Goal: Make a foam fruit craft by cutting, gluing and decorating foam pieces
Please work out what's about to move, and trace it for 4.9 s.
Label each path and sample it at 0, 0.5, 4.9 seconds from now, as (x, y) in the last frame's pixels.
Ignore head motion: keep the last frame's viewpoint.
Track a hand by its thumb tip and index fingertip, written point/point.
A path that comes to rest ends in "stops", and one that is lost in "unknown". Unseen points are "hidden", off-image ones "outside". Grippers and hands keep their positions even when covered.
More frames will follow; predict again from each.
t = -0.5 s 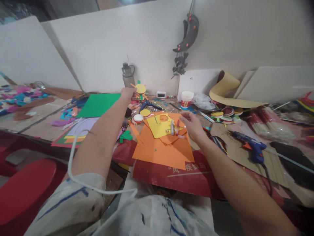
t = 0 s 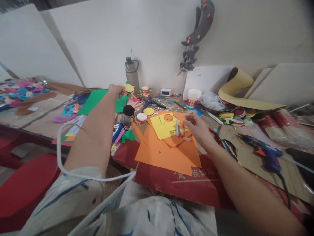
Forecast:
right hand: (183, 121)/(185, 119) (183, 121)/(183, 120) (192, 116)/(190, 115)

